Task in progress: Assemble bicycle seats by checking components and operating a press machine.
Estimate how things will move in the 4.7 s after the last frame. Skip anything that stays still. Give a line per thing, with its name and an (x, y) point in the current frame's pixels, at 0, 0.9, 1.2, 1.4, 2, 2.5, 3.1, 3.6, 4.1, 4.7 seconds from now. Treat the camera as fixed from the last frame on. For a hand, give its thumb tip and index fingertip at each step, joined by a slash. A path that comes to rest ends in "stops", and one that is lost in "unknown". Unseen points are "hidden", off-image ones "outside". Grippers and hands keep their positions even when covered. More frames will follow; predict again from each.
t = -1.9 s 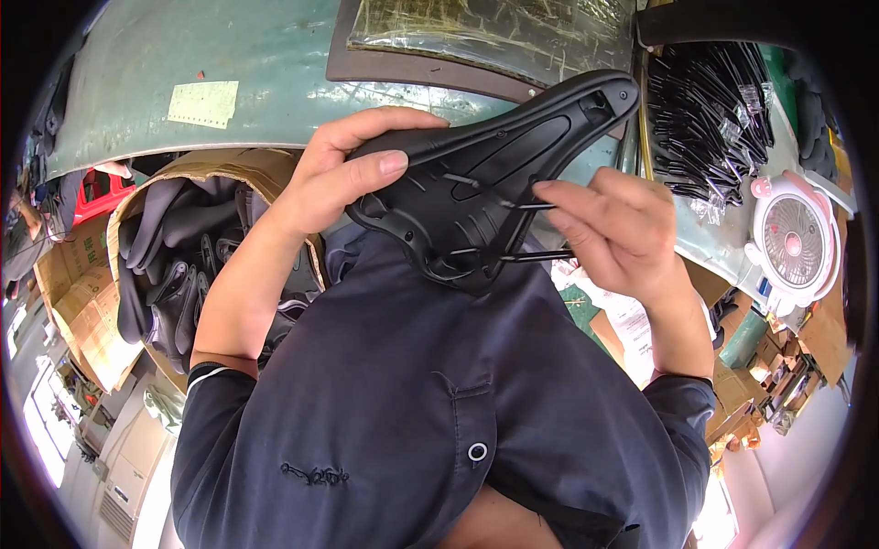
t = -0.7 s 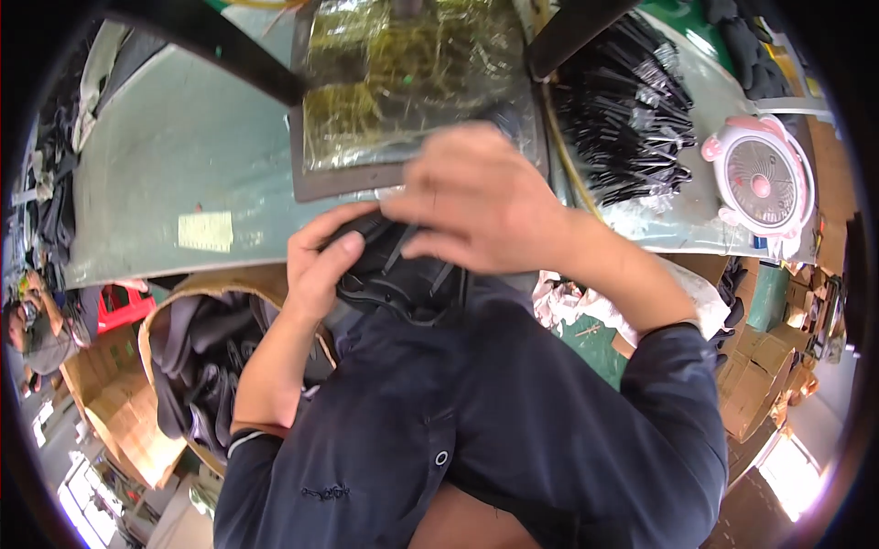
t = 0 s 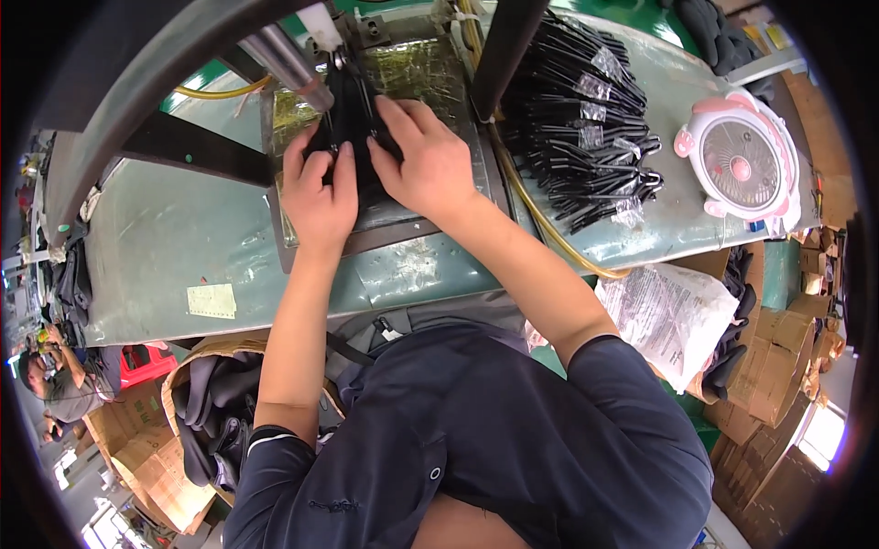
black bicycle saddle: (352, 137) (196, 365) (157, 165) (118, 106) hidden hidden hidden hidden hidden hidden
black bicycle saddle: hidden hidden hidden hidden hidden (226, 295) (314, 277) (412, 304) (429, 333) (422, 349)
black metal saddle rail: hidden hidden hidden hidden hidden (606, 175) (588, 220) (425, 334) (412, 379) (396, 387)
left hand: (344, 146)/(332, 161) (209, 340)/(235, 325) (238, 387)/(232, 388) (283, 391)/(268, 399) (251, 407)/(250, 416) (286, 321)/(288, 291) (289, 271)/(274, 217) (331, 305)/(329, 281) (322, 351)/(358, 311) (363, 355)/(374, 317)
right hand: (375, 143)/(384, 100) (318, 358)/(280, 290) (180, 199)/(226, 158) (238, 257)/(227, 227) (652, 190)/(646, 163) (657, 195)/(644, 158) (596, 213)/(599, 196) (444, 308)/(426, 290) (427, 359)/(407, 344) (400, 369)/(390, 358)

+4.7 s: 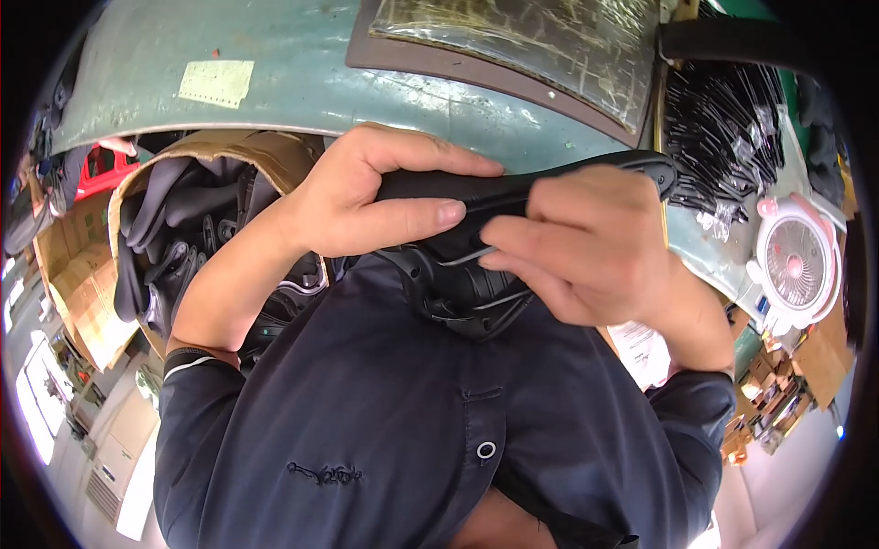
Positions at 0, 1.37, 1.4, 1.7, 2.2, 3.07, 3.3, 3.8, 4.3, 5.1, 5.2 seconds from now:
black bicycle saddle: (481, 233) (516, 9) (518, 12) (382, 121) hidden hidden hidden hidden hidden hidden hidden
black bicycle saddle: hidden hidden hidden hidden hidden (137, 279) (138, 256) (368, 63) (354, 117) (512, 204) (522, 213)
black metal saddle rail: (488, 277) outside outside hidden hidden hidden hidden hidden hidden hidden hidden
black metal saddle rail: hidden hidden hidden hidden hidden hidden hidden hidden (725, 201) (550, 257) (549, 266)
left hand: (449, 213)/(492, 170) outside outside (314, 79)/(344, 73) (199, 225)/(183, 238) (152, 268)/(148, 262) (94, 263)/(80, 261) (517, 134)/(541, 99) (326, 83)/(335, 41) (459, 165)/(490, 139) (463, 181)/(497, 151)
right hand: (498, 255)/(504, 236) outside outside (442, 179)/(422, 53) outside (748, 213)/(755, 187) (747, 206)/(757, 178) (733, 200)/(736, 183) (737, 217)/(741, 210) (575, 246)/(575, 225) (574, 254)/(572, 233)

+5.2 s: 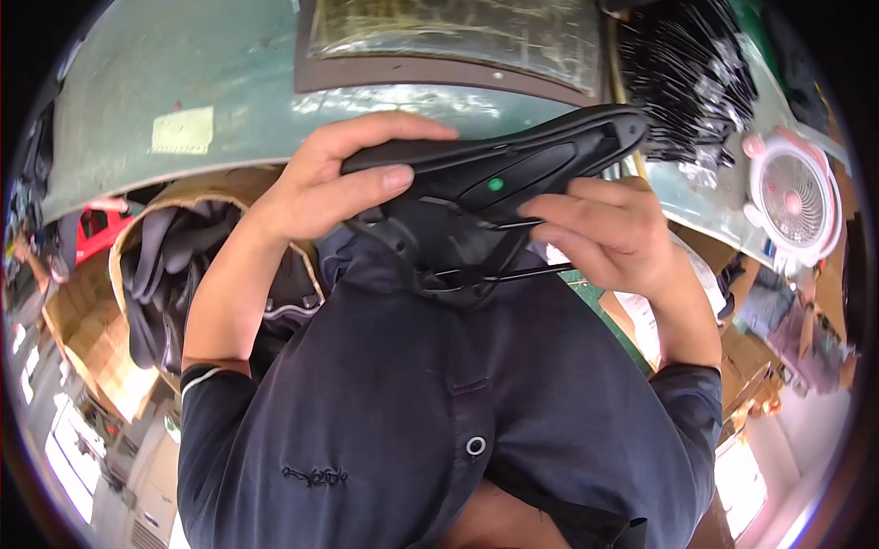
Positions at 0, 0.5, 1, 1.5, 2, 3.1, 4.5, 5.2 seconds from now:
black bicycle saddle: (481, 199) (416, 198) (472, 228) outside outside hidden hidden hidden
black bicycle saddle: hidden hidden hidden hidden hidden hidden (222, 98) (244, 85)
black metal saddle rail: (511, 247) (489, 250) (490, 261) outside outside hidden hidden hidden
left hand: (395, 183)/(437, 144) (354, 196)/(376, 152) (433, 209)/(460, 162) outside outside (228, 244)/(217, 252) (233, 88)/(206, 116) (229, 90)/(228, 11)
right hand: (536, 230)/(526, 209) (448, 250)/(480, 241) (502, 228)/(507, 211) (479, 13)/outside outside (206, 85)/(218, 42) (710, 124)/(714, 122) (673, 140)/(688, 85)

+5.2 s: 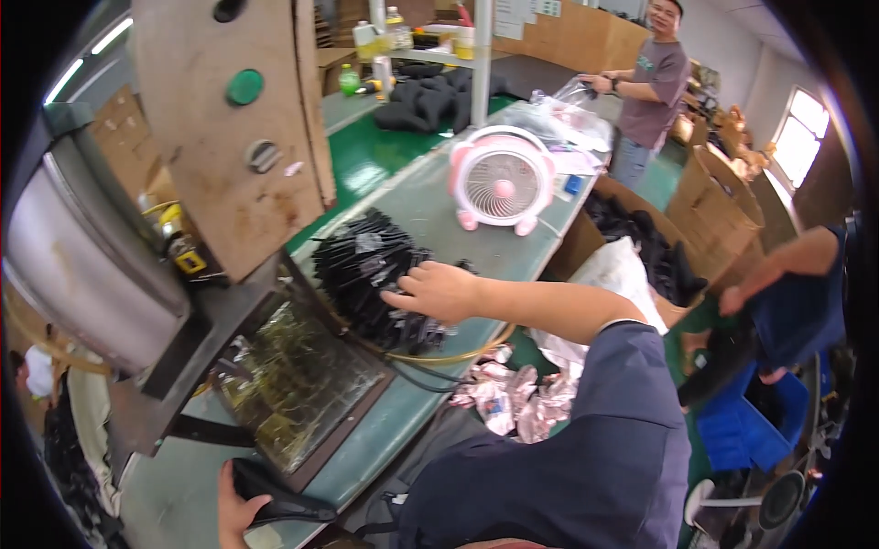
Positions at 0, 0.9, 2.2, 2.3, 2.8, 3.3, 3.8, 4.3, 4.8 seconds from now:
black bicycle saddle: (272, 497) (320, 522) (352, 503) (348, 499) (362, 491) (365, 463) (352, 489) (356, 488) (364, 474)
black metal saddle rail: hidden (396, 325) (357, 472) (354, 471) (359, 460) (389, 447) (374, 464) (367, 466) (389, 458)
left hand: (267, 502)/(227, 463) (297, 530)/(288, 519) (331, 520)/(325, 490) (322, 516)/(315, 489) (329, 499)/(326, 475) (325, 481)/(329, 453) (328, 502)/(320, 477) (333, 501)/(323, 472) (331, 488)/(331, 458)
right hand: (432, 313)/(390, 296) (400, 327)/(383, 314) (355, 459)/(345, 457) (353, 457)/(344, 454) (357, 450)/(347, 449) (392, 439)/(384, 433) (372, 448)/(358, 448) (368, 448)/(349, 446) (383, 439)/(368, 438)

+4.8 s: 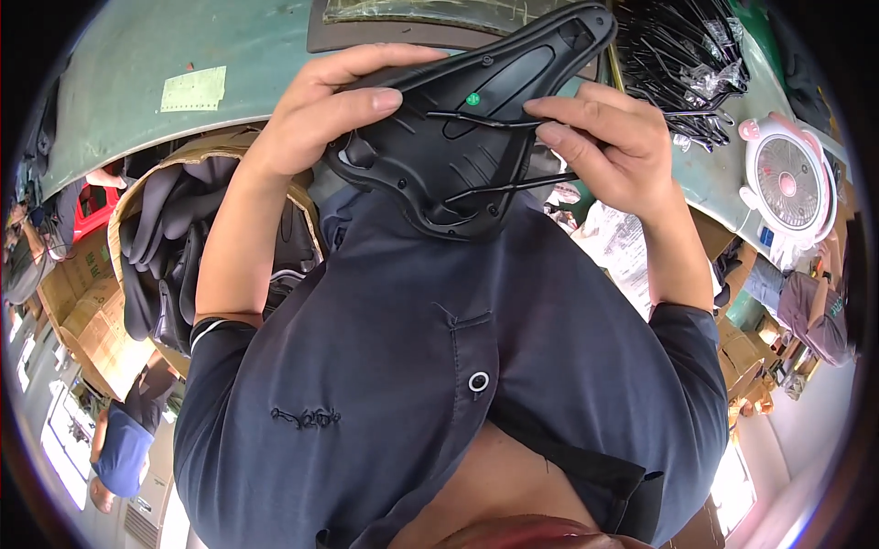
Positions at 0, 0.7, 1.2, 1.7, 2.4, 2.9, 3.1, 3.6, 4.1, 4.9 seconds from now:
black bicycle saddle: (460, 130) (449, 162) (459, 139) (468, 120) outside outside outside (325, 68) hidden hidden
black metal saddle rail: (515, 154) (469, 180) (452, 173) (477, 147) outside outside outside hidden hidden hidden
left hand: (392, 99)/(439, 61) (408, 133)/(448, 99) (405, 142)/(425, 96) (421, 105)/(445, 63) outside outside outside (195, 91)/(260, 74) (244, 216)/(233, 227) (146, 282)/(148, 231)
right hand: (542, 130)/(532, 107) (491, 153)/(490, 134) (456, 145)/(441, 135) (487, 108)/(475, 70) outside outside outside (347, 128)/(317, 39) (214, 8)/outside (721, 129)/(732, 72)

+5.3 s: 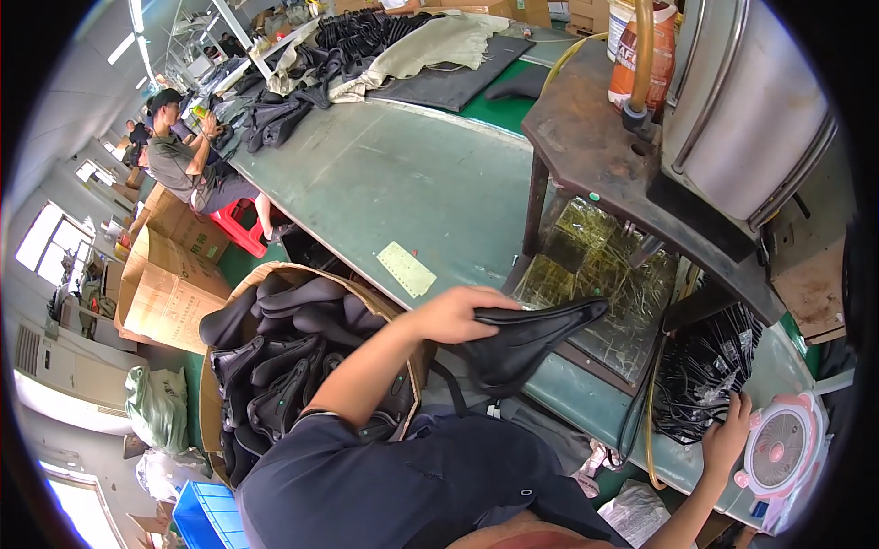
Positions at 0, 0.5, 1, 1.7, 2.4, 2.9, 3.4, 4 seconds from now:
black bicycle saddle: (522, 338) (544, 340) (534, 366) (535, 414) (538, 421) (574, 341) (607, 273) (576, 316)
black metal saddle rail: hidden (739, 394) (684, 401) (550, 438) (532, 443) (583, 330) (617, 260) (589, 305)
left hand: (492, 333)/(516, 307) (529, 322)/(527, 315) (512, 329)/(530, 330) (513, 382)/(545, 371) (514, 397)/(543, 386) (544, 319)/(554, 311) (602, 280)/(582, 280) (552, 298)/(558, 274)
right hand: (725, 427)/(739, 385) (769, 401)/(767, 391) (692, 408)/(691, 398) (577, 429)/(577, 419) (542, 435)/(549, 427) (580, 358)/(621, 328) (609, 289)/(630, 271) (609, 327)/(628, 292)

